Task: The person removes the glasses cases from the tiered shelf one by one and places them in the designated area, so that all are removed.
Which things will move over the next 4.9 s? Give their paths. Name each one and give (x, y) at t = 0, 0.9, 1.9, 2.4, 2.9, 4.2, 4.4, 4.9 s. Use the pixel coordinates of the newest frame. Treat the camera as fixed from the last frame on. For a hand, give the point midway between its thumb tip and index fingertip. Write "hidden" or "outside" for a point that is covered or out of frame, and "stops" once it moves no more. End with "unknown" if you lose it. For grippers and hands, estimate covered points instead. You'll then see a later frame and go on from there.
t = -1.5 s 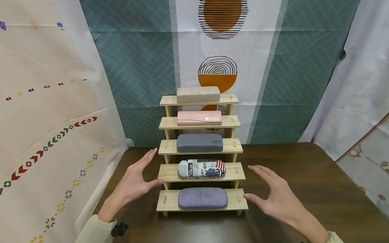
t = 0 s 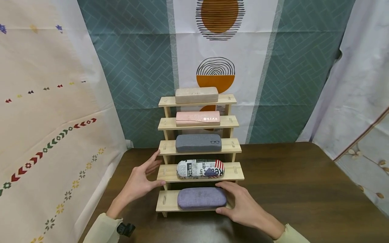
purple glasses case: (202, 198) (202, 198) (203, 198) (204, 199) (204, 199) (213, 200) (218, 199) (234, 199)
right hand: (214, 198) (212, 198) (210, 199) (210, 199) (210, 199) (219, 200) (223, 200) (239, 198)

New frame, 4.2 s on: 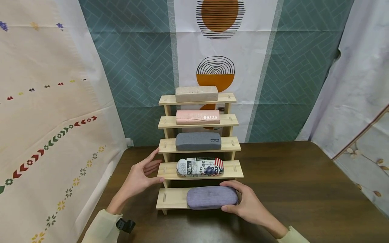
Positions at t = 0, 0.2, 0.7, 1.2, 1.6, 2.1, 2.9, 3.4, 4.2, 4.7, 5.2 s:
purple glasses case: (212, 197) (217, 197) (233, 196) (250, 190) (264, 180) (272, 173) (276, 168) (275, 166) (270, 164) stops
right hand: (218, 197) (223, 197) (239, 196) (258, 190) (272, 181) (281, 174) (283, 168) (281, 165) (275, 163) stops

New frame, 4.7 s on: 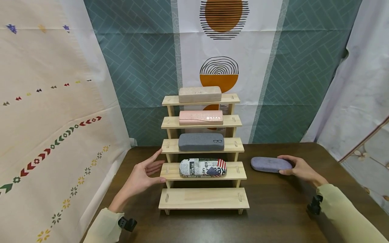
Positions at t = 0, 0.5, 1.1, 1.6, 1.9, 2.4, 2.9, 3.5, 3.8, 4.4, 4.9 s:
purple glasses case: (272, 165) (271, 164) (270, 163) (268, 159) stops
right hand: (277, 165) (276, 165) (277, 163) (275, 159) (274, 158) (274, 158) (279, 156) (271, 165) (260, 172) (242, 178) (223, 172)

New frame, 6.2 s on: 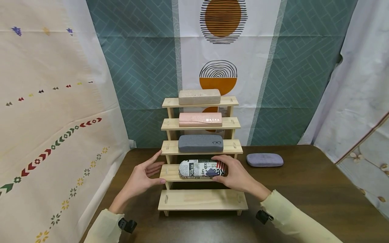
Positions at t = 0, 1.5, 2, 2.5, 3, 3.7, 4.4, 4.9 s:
newspaper and flag print glasses case: (204, 169) (205, 171) (206, 170) (206, 171) (207, 171) (211, 173) (219, 175) (228, 175)
right hand: (210, 169) (211, 171) (212, 171) (211, 171) (213, 171) (217, 171) (225, 174) (237, 175)

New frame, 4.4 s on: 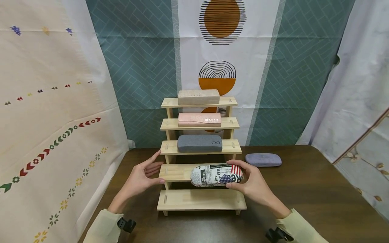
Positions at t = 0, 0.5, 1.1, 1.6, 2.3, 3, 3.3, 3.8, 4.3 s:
newspaper and flag print glasses case: (218, 175) (227, 175) (244, 174) (265, 174) (279, 172) (275, 174) (273, 174) stops
right hand: (224, 174) (236, 174) (255, 174) (277, 173) (288, 171) (283, 172) (280, 172) stops

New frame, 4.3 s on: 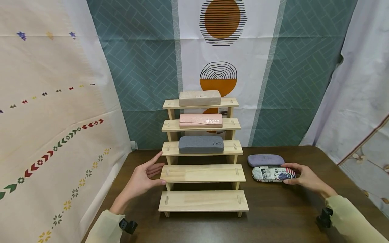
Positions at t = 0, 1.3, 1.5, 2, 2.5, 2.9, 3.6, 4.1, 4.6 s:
newspaper and flag print glasses case: (274, 174) (271, 173) (271, 173) (271, 173) (271, 173) (272, 173) (263, 174) stops
right hand: (281, 174) (279, 174) (280, 173) (280, 173) (280, 172) (280, 172) (278, 170) (265, 175) (250, 168)

